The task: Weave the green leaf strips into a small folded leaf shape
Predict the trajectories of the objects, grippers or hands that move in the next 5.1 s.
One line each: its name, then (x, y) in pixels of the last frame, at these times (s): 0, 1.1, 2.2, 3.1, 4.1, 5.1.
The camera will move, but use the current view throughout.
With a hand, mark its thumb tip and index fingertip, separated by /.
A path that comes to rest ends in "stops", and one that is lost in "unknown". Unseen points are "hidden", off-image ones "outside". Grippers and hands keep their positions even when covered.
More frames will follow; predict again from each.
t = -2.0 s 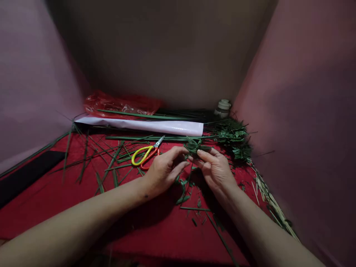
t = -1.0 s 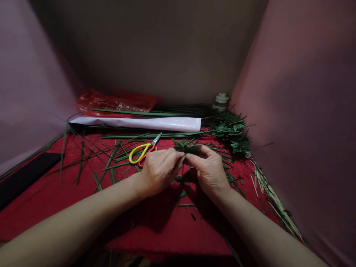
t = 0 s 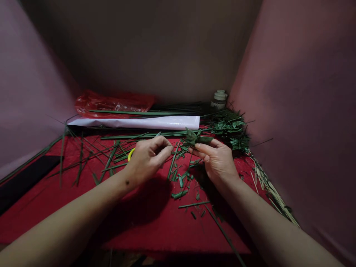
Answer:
woven green leaf piece: (194, 139) (194, 140) (187, 146) (186, 149) (184, 149) (182, 149)
left hand: (173, 149)/(169, 157) (182, 173)/(191, 172) (184, 157)/(181, 166) (183, 157)/(181, 164) (180, 158)/(181, 162) (173, 162)/(181, 159)
right hand: (196, 144)/(200, 141) (196, 145)/(207, 146) (188, 151)/(187, 145) (189, 154)/(185, 147) (194, 158)/(184, 155) (196, 162)/(184, 156)

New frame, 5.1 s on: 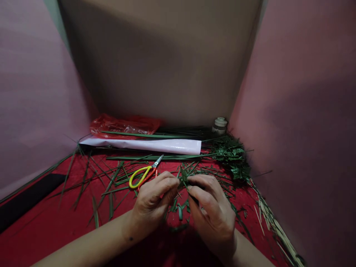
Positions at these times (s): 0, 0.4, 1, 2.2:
left hand: (175, 192)/(183, 190) (178, 189)/(180, 197) (176, 190)/(180, 194) (176, 188)/(179, 194)
right hand: (197, 195)/(186, 190) (193, 191)/(185, 191) (192, 192)/(182, 194) (190, 195)/(182, 195)

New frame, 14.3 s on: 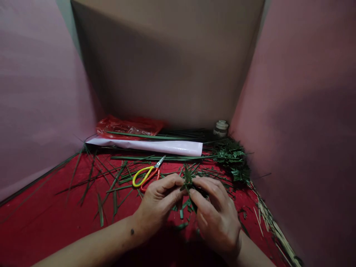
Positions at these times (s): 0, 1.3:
right hand: (199, 197)/(187, 193) (197, 192)/(193, 187)

